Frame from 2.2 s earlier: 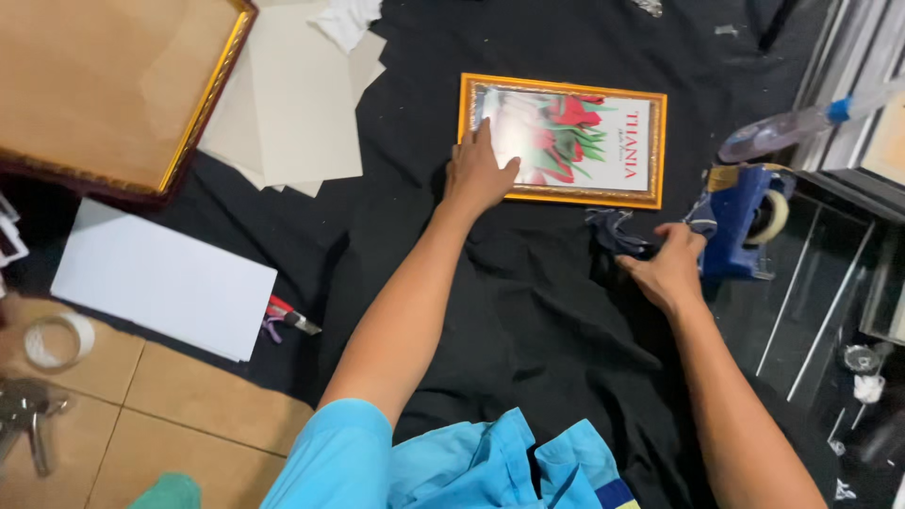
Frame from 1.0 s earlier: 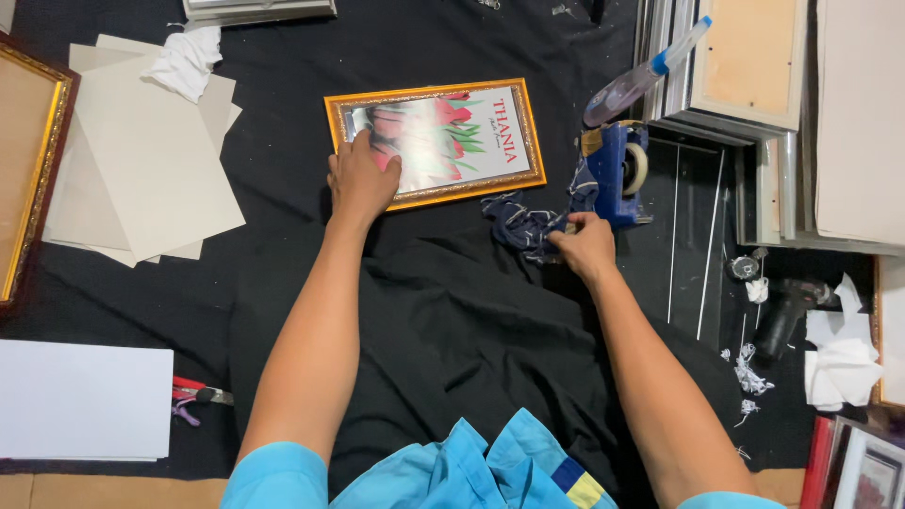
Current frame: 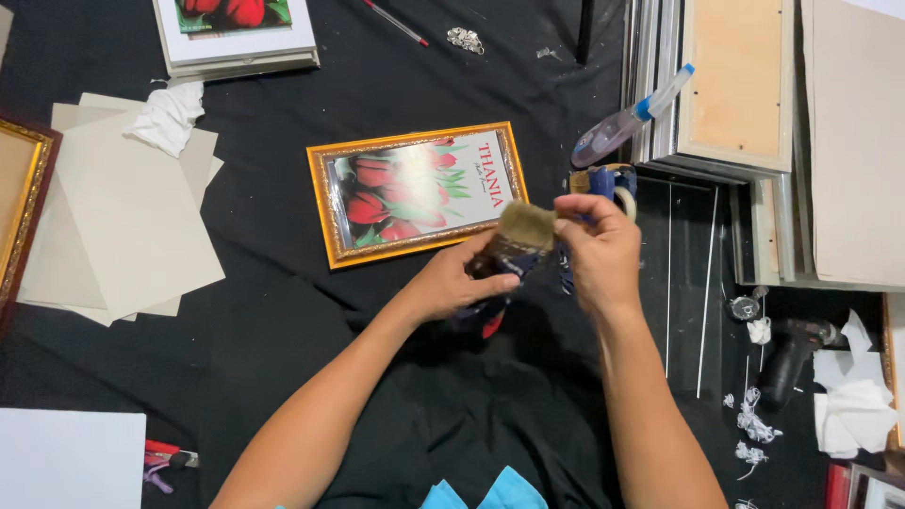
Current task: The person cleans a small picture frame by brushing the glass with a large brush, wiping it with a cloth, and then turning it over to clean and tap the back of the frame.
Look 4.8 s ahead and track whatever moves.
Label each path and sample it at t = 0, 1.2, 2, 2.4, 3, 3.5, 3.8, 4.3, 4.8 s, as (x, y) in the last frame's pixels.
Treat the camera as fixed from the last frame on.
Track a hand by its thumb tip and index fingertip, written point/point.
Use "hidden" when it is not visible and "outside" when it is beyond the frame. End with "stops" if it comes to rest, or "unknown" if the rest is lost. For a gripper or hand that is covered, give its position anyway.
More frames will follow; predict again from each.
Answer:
wide brush with red-tipped handle: (515, 252) (463, 213) (505, 224) (491, 224) (560, 205) (504, 220) (536, 176) (409, 140) (512, 123)
navy cloth with white stripes: (509, 273) (558, 284) stops
left hand: (530, 281)/(514, 226) (435, 198)/(468, 219) (371, 231)/(316, 190) (367, 232)/(306, 178) (391, 235)/(355, 172) (391, 236)/(356, 174) (426, 245)/(392, 185) (421, 262)/(394, 198) (424, 265)/(396, 200)
right hand: (557, 224)/(560, 199) (482, 237)/(487, 200) (506, 215)/(507, 215) (502, 217)/(501, 218) (563, 201)/(565, 197) (517, 214)/(515, 212) (547, 175)/(549, 169) (423, 124)/(424, 124) (522, 116)/(520, 111)

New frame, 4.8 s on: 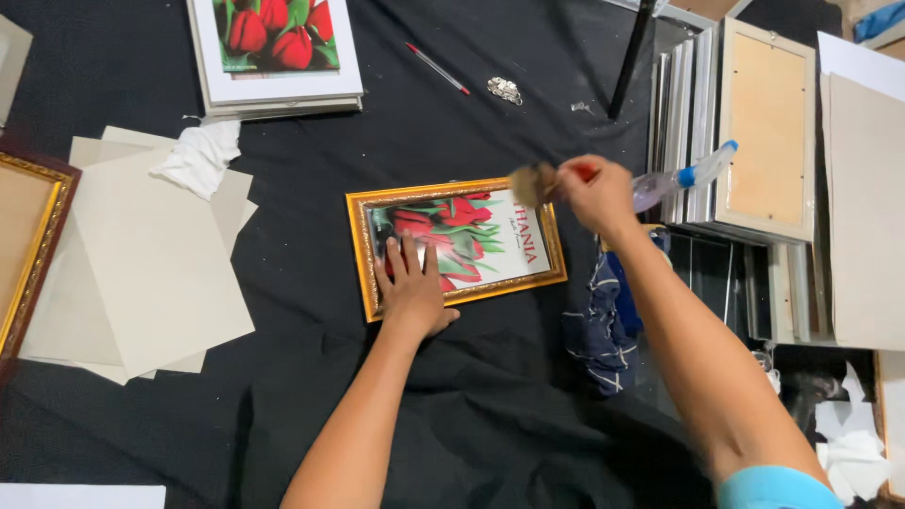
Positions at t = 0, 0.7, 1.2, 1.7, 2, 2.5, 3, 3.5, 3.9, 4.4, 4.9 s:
wide brush with red-tipped handle: (552, 180) (602, 268) (603, 206) (431, 326) (393, 338) (351, 239) (421, 166) (572, 175) (587, 287) (586, 244) (419, 185)
left hand: (457, 317)/(428, 248) (456, 319)/(426, 248) (459, 308)/(428, 249) (361, 247)/(333, 248) (305, 220)/(268, 223) (308, 211)/(278, 215) (338, 230)/(309, 213) (397, 258)/(333, 214) (399, 258)/(337, 214) (403, 258)/(344, 217) (294, 175)/(314, 216)
right hand: (562, 173)/(560, 168) (603, 263)/(602, 258) (620, 185)/(615, 202) (426, 339)/(426, 324) (400, 324)/(403, 320) (362, 214)/(367, 223) (443, 161)/(439, 158) (576, 166)/(576, 166) (597, 285)/(593, 278) (586, 233)/(585, 237) (418, 185)/(421, 186)

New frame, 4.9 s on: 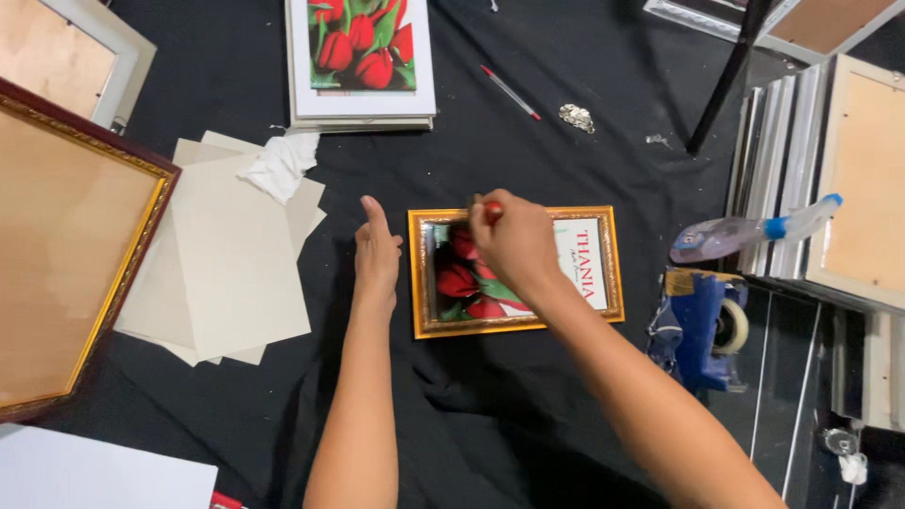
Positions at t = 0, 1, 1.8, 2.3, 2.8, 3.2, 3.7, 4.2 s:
small gold picture frame with tulip print: (518, 270) (520, 271) (520, 269) (532, 288) (538, 282) (526, 278) (515, 272) (516, 279)
wide brush with red-tipped handle: (482, 213) (645, 338) (633, 398) stops
navy cloth with white stripes: (651, 399) (651, 399) (672, 399) (721, 413) (620, 358) (608, 330) (449, 336) (483, 330)
left hand: (364, 194)/(376, 230) (429, 247)/(411, 224) (447, 247)/(399, 231) (497, 277)/(458, 228) (612, 378)/(615, 358) (464, 271)/(421, 225) (453, 278)/(405, 232) (454, 279)/(406, 234)
right hand: (480, 210)/(482, 211) (616, 321)/(648, 330) (660, 363)/(671, 347) (751, 395)/(762, 396) (649, 359)/(646, 358) (610, 322)/(617, 311) (449, 346)/(448, 335) (475, 341)/(481, 323)

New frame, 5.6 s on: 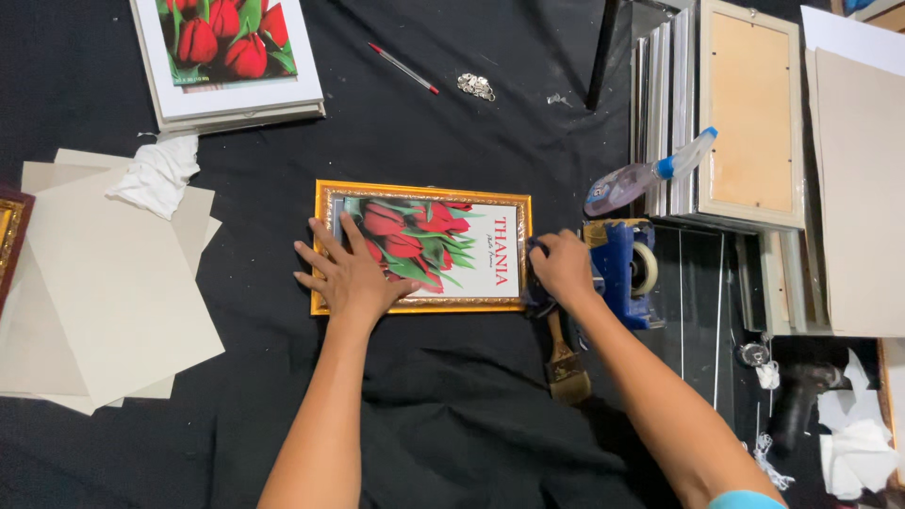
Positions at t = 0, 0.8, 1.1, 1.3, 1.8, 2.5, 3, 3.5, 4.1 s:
navy cloth with white stripes: (537, 279) (566, 255) (500, 219) (396, 214) (404, 197) (347, 191) (338, 177) (301, 189) (385, 177)
left hand: (414, 288)/(341, 219) (459, 338)/(440, 250) (447, 303)/(453, 275) (456, 290)/(447, 275) (455, 283)/(443, 269) (472, 303)/(465, 279) (449, 301)/(455, 273) (460, 311)/(456, 292) (458, 336)/(447, 271)
right hand: (538, 250)/(538, 243) (574, 233)/(571, 224) (486, 197)/(485, 189) (387, 190)/(384, 185) (400, 170)/(395, 165) (345, 231)/(328, 224) (330, 211)/(327, 208) (333, 216)/(314, 205) (490, 209)/(491, 170)

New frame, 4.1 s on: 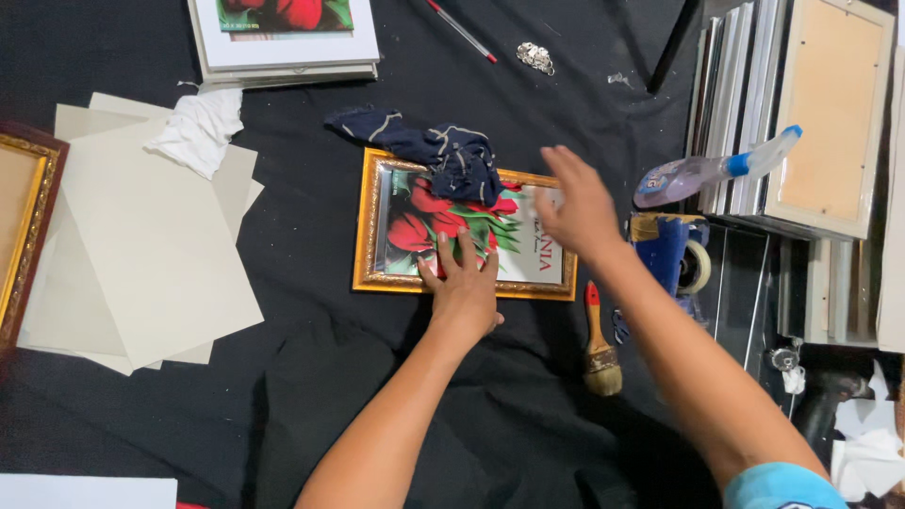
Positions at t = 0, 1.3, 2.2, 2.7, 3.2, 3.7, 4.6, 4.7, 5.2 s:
navy cloth with white stripes: (431, 150) (554, 232) (424, 279) (376, 250) (358, 179) (412, 128) (361, 146) (366, 132) (549, 173)
left hand: (498, 324)/(490, 255) (495, 324)/(491, 255) (335, 205)/(292, 194) (335, 197)/(316, 211) (347, 199)/(352, 199) (503, 282)/(461, 219) (469, 271)/(452, 235) (469, 273)/(448, 231) (480, 278)/(445, 222)
right hand: (540, 193)/(545, 151) (558, 333)/(571, 286) (354, 309)/(345, 289) (371, 215)/(366, 197) (387, 188)/(372, 167) (393, 162)/(401, 126) (391, 159)/(395, 152) (394, 154)/(399, 144) (579, 199)/(573, 186)

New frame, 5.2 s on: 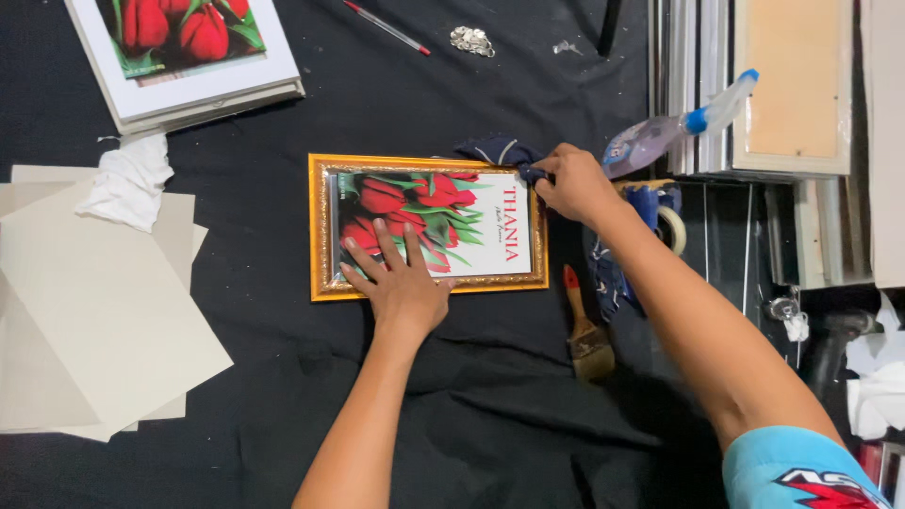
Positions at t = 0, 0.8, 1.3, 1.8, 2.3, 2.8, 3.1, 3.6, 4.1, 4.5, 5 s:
small gold picture frame with tulip print: (428, 226) (434, 222) (434, 222) (427, 224) (429, 226) (438, 221) (441, 216) (464, 233) (492, 272) (494, 289) (495, 264)
navy cloth with white stripes: (509, 157) (469, 276) (327, 207) (523, 346) (527, 297) (551, 295) (553, 289) (605, 298) (657, 290) (664, 288) (668, 284)
left hand: (448, 282)/(403, 230) (293, 221)/(262, 212) (241, 220)/(226, 218) (352, 234)/(295, 220) (344, 219)/(310, 228) (358, 224)/(334, 222) (360, 223)/(335, 221) (373, 254)/(336, 182) (406, 344)/(448, 291) (425, 335)/(431, 321) (391, 307)/(384, 294)
right hand: (543, 180)/(535, 167) (437, 311)/(442, 284) (312, 232)/(316, 205) (536, 322)/(538, 304) (520, 264)/(544, 240) (543, 245)/(579, 224) (534, 252)/(555, 242) (569, 245)/(583, 235) (612, 255)/(614, 239) (614, 268)/(614, 229) (638, 225)/(594, 245)

